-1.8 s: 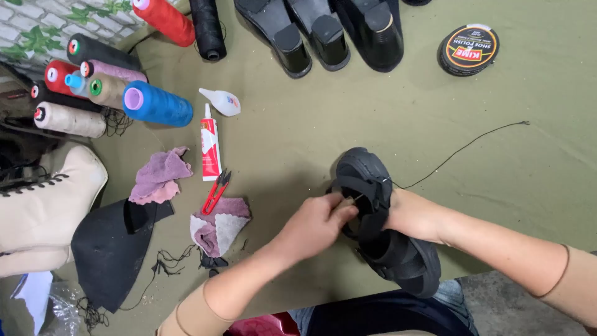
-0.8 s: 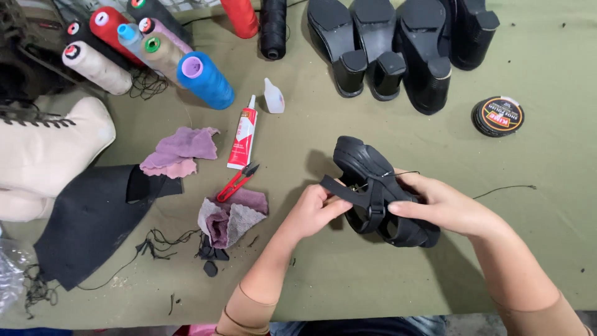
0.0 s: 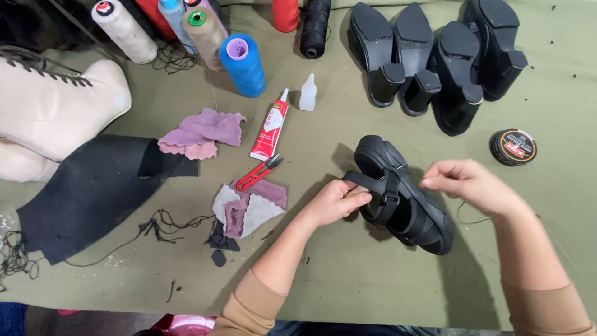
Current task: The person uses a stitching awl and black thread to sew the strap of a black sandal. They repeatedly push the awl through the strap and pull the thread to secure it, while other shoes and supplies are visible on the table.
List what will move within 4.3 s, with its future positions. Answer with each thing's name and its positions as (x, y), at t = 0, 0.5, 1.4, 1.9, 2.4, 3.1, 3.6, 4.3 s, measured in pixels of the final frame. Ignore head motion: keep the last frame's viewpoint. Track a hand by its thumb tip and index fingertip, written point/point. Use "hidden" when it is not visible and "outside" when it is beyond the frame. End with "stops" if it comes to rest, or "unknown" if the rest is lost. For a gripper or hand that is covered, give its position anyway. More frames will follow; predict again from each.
black sewing thread strand: (457, 207) (421, 138) (434, 134) (412, 153) (413, 132) (400, 153) (401, 161) (397, 163)
left hand: (369, 197)/(346, 199) (368, 196)/(361, 202) (372, 192)/(354, 200) (372, 189)/(349, 196) (370, 190)/(350, 199) (371, 189)/(345, 194) (371, 188)/(346, 197) (368, 187)/(354, 201)
right hand: (424, 182)/(426, 190) (502, 79)/(492, 82) (469, 83)/(464, 85) (416, 156)/(426, 140) (410, 103)/(411, 88) (409, 159)/(410, 154) (410, 160)/(407, 159) (423, 171)/(408, 164)

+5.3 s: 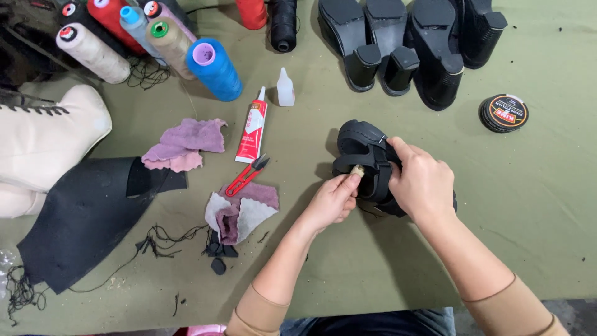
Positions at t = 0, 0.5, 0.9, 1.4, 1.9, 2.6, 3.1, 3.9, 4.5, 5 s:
wooden-handled stitching awl: (356, 173) (349, 179) (350, 184) (350, 187) (348, 187) (350, 189) stops
left hand: (356, 173)/(356, 194) (357, 184)/(342, 193) (348, 178)/(349, 200) (355, 191)/(348, 209) (357, 194)/(339, 204) (361, 199)/(339, 204) (352, 192)/(354, 210) (350, 190)/(356, 213) (355, 191)/(359, 212) (358, 198)/(347, 211)
right hand: (396, 166)/(392, 139) (391, 166)/(387, 143) (390, 168)/(387, 146) (389, 169)/(387, 150) (391, 168)/(385, 149) (393, 169)/(386, 151) stops

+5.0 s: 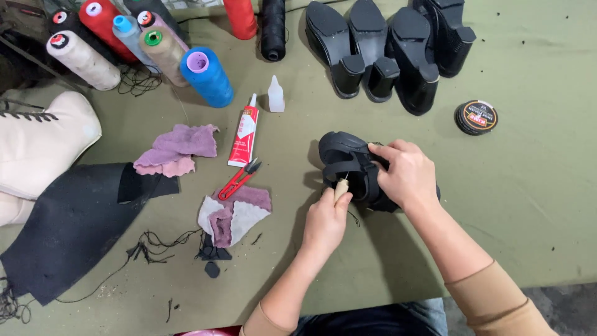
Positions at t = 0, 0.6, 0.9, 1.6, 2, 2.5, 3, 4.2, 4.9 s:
black strap sandal: (364, 174) (376, 163) (369, 165) (369, 164) (368, 165) (368, 166) (369, 166) (366, 168) (382, 160)
wooden-handled stitching awl: (341, 189) (357, 171) (349, 178) (347, 178) (345, 180) (344, 180) (345, 182) (342, 193) (351, 181)
left hand: (346, 194)/(336, 208) (357, 176)/(356, 193) (356, 184)/(342, 195) (344, 177)/(349, 198) (350, 184)/(344, 200) (350, 191)/(334, 199) (352, 191)/(335, 200) (334, 188)/(344, 208) (351, 187)/(348, 207)
right hand: (376, 163)/(374, 151) (393, 150)/(387, 139) (385, 157)/(380, 143) (383, 155)/(380, 143) (382, 159)/(379, 146) (384, 159)/(379, 145) (383, 159)/(382, 146) (381, 160)/(385, 153) (386, 153)/(400, 152)

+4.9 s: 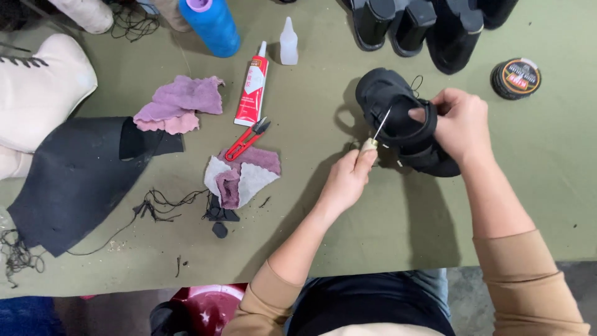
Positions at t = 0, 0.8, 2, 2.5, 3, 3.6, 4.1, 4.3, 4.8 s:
black strap sandal: (407, 123) (409, 139) stops
wooden-handled stitching awl: (370, 145) (352, 129) (378, 118) (393, 123) (398, 116) (401, 114) (397, 115) (402, 117) (401, 120)
black sewing thread strand: (416, 84) (416, 84) (418, 102) (426, 99) stops
left hand: (371, 152)/(364, 173) (358, 134)/(340, 155) (389, 123)/(376, 126) (397, 132)/(377, 136) (403, 127)/(381, 130) (405, 126)/(383, 128) (402, 126)/(377, 129) (408, 130)/(384, 130) (402, 134)/(386, 136)
right hand: (412, 114)/(429, 115) (450, 131)/(440, 136) (424, 101)/(424, 101) (432, 99)/(429, 101) (434, 103)/(430, 104) (433, 101)/(430, 104) stops

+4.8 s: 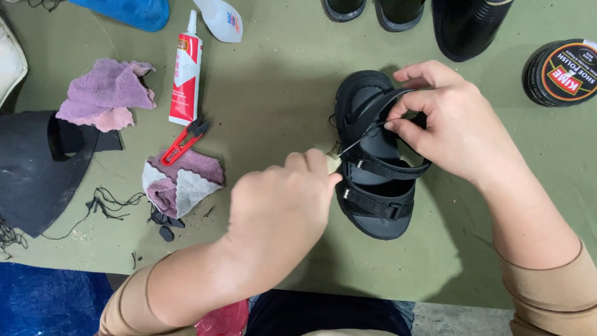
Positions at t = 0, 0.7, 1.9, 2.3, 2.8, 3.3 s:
black strap sandal: (376, 155) (376, 155) (376, 155) (376, 155) (352, 168) (324, 182)
wooden-handled stitching awl: (334, 161) (347, 177) (348, 157) (207, 185) (273, 85) (233, 109)
black sewing thread strand: (377, 126) (389, 125) (384, 128) (381, 147) (381, 147) hidden
left hand: (337, 178)/(304, 188) (350, 194)/(315, 204) (352, 170)/(319, 166) (199, 211)/(226, 209) (294, 104)/(301, 74) (260, 122)/(275, 83)
right hand: (393, 124)/(392, 124) (402, 125)/(400, 125) (400, 124)/(392, 126) (471, 98)/(453, 93) (356, 207)/(372, 169) (350, 192)/(368, 139)

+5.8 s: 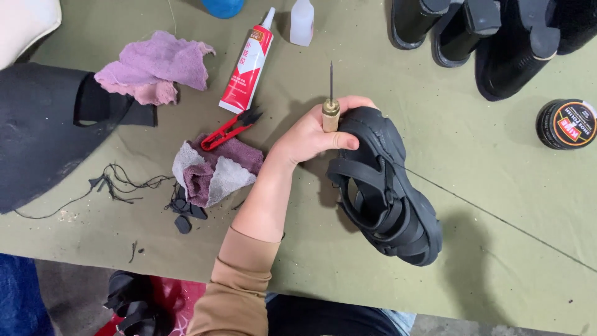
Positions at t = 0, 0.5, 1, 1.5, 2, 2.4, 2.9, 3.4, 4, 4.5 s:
black strap sandal: (385, 187) (384, 189) (375, 194) (370, 196) (372, 198) (372, 195) (377, 191) (376, 189) (379, 188) (384, 184)
black sewing thread strand: hidden hidden (495, 186) (495, 186) (495, 186) (495, 186) (495, 186) (495, 186) (434, 180) (459, 187)
left hand: (361, 146)/(374, 104) (358, 153)/(374, 108) (351, 152)/(371, 120) (351, 155)/(370, 110) (354, 157)/(374, 113) (356, 154)/(374, 108) (359, 148)/(376, 105) (358, 151)/(377, 106) (360, 140)/(379, 110) (363, 134)/(378, 107)

